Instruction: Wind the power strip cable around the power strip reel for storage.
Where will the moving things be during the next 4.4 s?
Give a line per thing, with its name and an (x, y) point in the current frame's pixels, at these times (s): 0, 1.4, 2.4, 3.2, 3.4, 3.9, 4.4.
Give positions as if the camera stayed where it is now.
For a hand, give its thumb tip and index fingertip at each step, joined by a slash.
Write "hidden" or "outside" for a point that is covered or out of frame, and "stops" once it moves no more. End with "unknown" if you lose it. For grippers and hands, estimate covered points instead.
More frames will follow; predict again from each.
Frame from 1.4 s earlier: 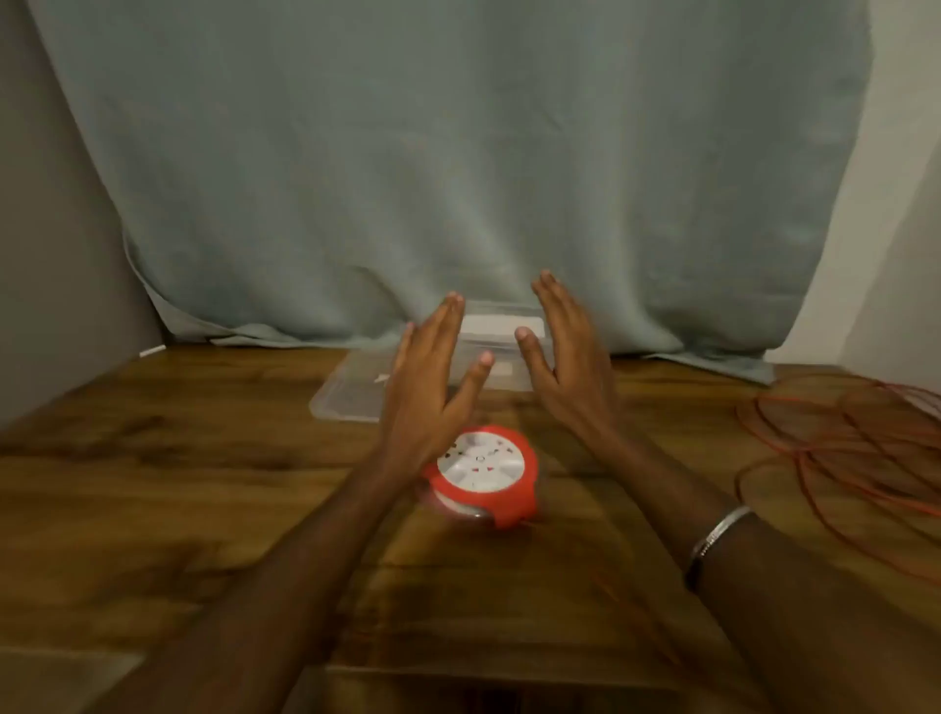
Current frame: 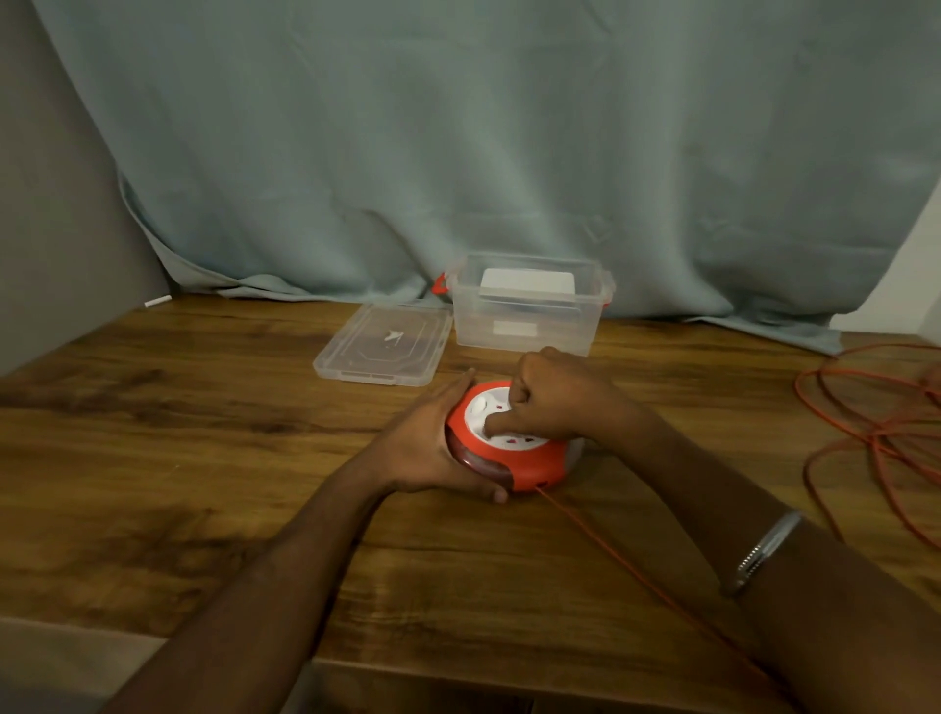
left hand: (503, 501)/(480, 369) (500, 500)/(490, 377) (501, 471)/(506, 377) (503, 467)/(499, 367) (502, 465)/(491, 363) (501, 465)/(495, 356) (498, 469)/(486, 345)
right hand: (483, 425)/(532, 420) (483, 414)/(533, 418) (515, 421)/(511, 392) (503, 398)/(529, 398) (542, 411)/(519, 388) (534, 417)/(538, 387) (503, 408)/(551, 401)

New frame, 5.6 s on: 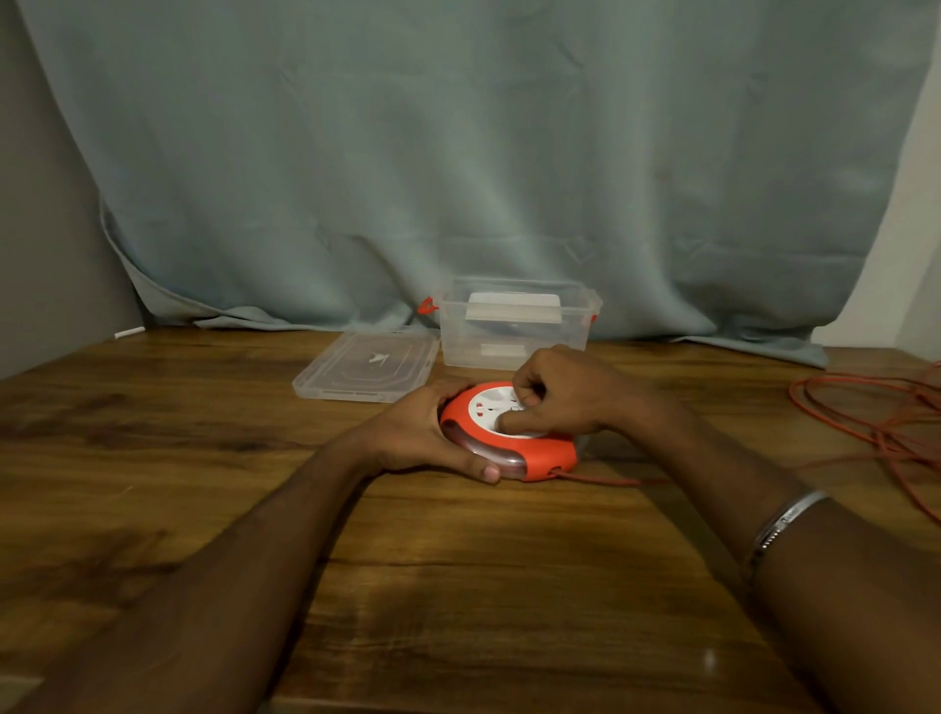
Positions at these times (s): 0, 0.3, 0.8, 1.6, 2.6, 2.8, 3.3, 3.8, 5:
right hand: (500, 422)/(550, 412) (517, 408)/(530, 402) (538, 428)/(524, 372) (532, 407)/(521, 390) (498, 415)/(549, 421) (525, 413)/(532, 410) (548, 428)/(540, 394) (511, 428)/(554, 415) (525, 432)/(534, 399)

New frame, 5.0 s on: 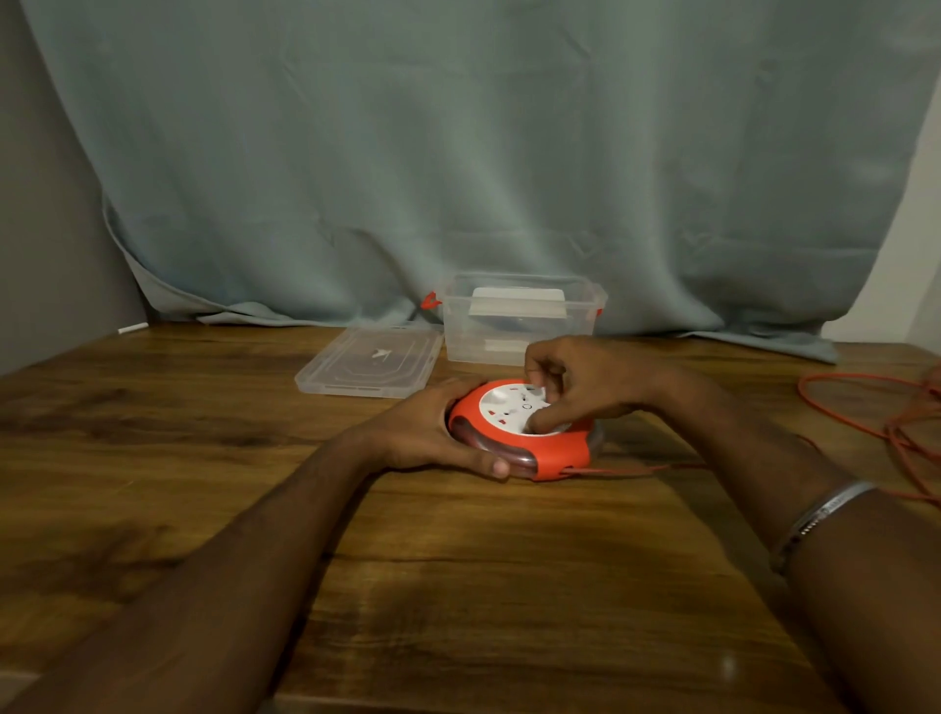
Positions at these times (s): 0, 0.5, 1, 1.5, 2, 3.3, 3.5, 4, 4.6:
right hand: (529, 427)/(539, 394) (493, 409)/(546, 410) (556, 420)/(525, 382) (532, 427)/(551, 404) (543, 405)/(538, 390) (536, 427)/(554, 397) (513, 419)/(557, 406) (564, 419)/(534, 393) (524, 425)/(556, 406)

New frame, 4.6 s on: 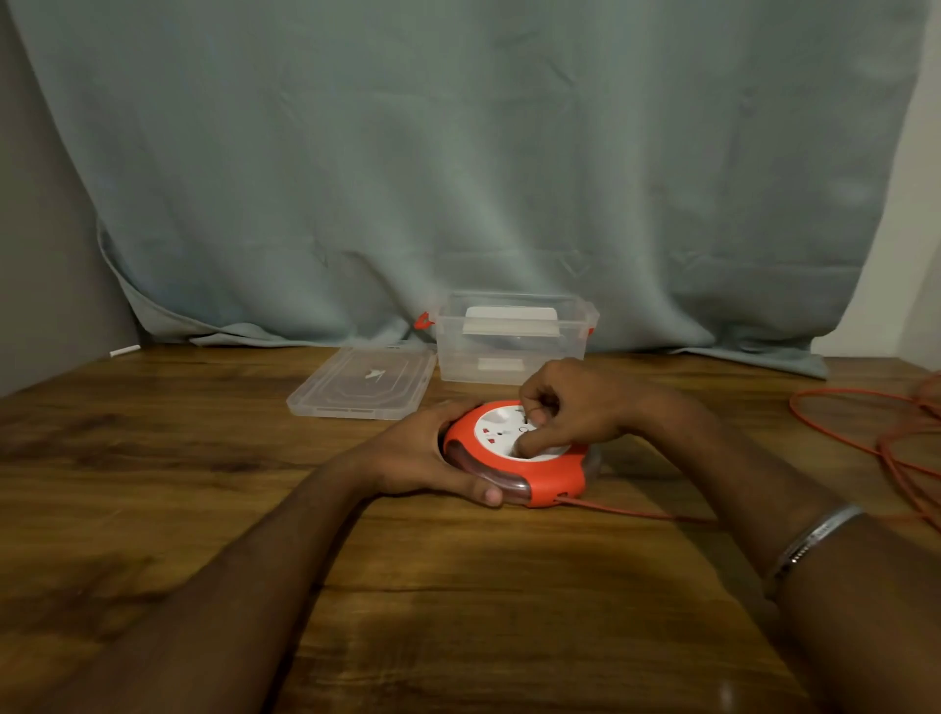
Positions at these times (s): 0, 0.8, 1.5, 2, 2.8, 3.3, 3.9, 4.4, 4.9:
right hand: (517, 448)/(549, 428) (559, 441)/(523, 406) (517, 448)/(546, 424) (551, 436)/(525, 412) (524, 452)/(548, 422) (499, 440)/(548, 430) (558, 435)/(517, 400) (526, 451)/(530, 413) (493, 435)/(538, 439)

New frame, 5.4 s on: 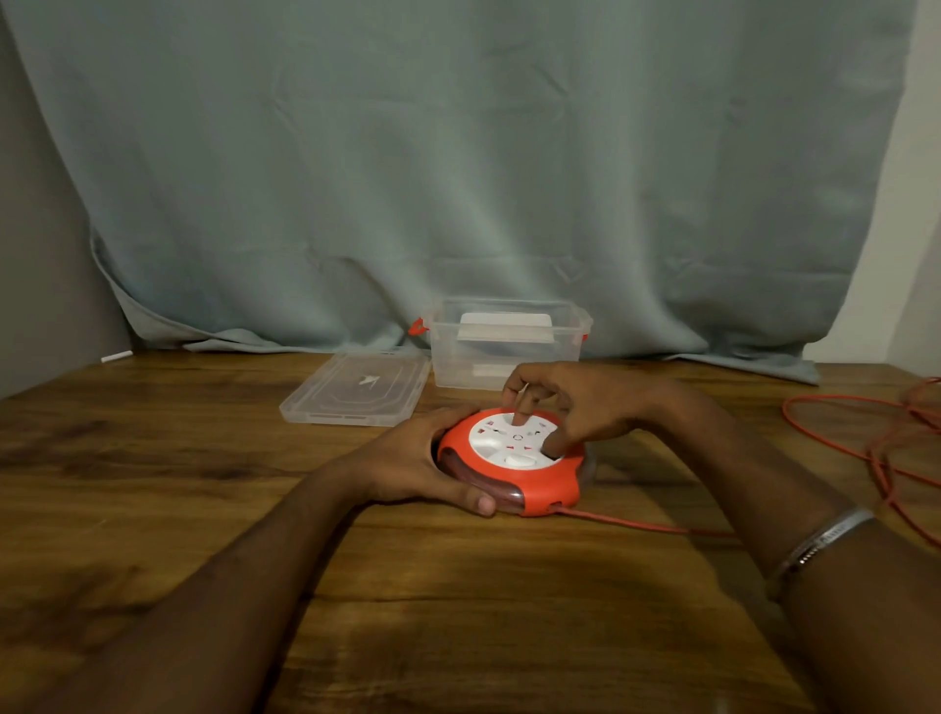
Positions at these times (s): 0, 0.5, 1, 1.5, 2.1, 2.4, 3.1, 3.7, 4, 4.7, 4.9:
right hand: (551, 449)/(512, 408) (524, 461)/(522, 423) (488, 449)/(521, 429) (536, 440)/(505, 400) (524, 459)/(525, 421) (500, 447)/(539, 441) (547, 454)/(518, 412) (489, 446)/(544, 442) (535, 440)/(513, 412) (534, 457)/(519, 422) (523, 460)/(538, 435)

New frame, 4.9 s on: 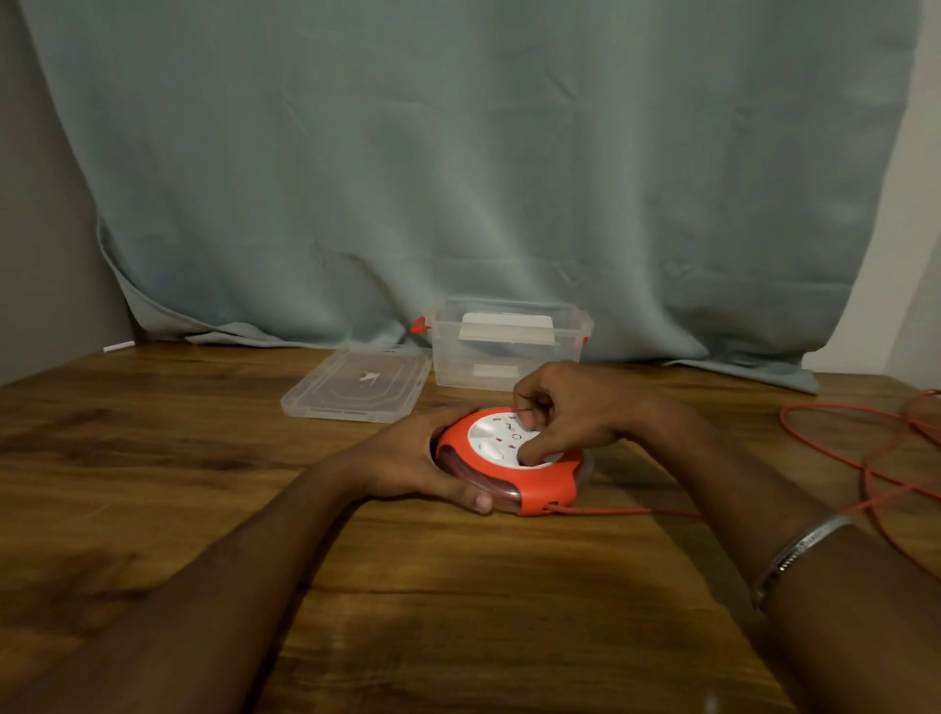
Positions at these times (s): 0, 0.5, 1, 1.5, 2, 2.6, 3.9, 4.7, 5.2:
right hand: (522, 459)/(537, 435) (509, 436)/(515, 430) (543, 457)/(520, 402) (499, 451)/(545, 441) (544, 445)/(512, 419) (515, 455)/(544, 433) (538, 459)/(513, 401) (510, 434)/(530, 433) (550, 448)/(540, 408)

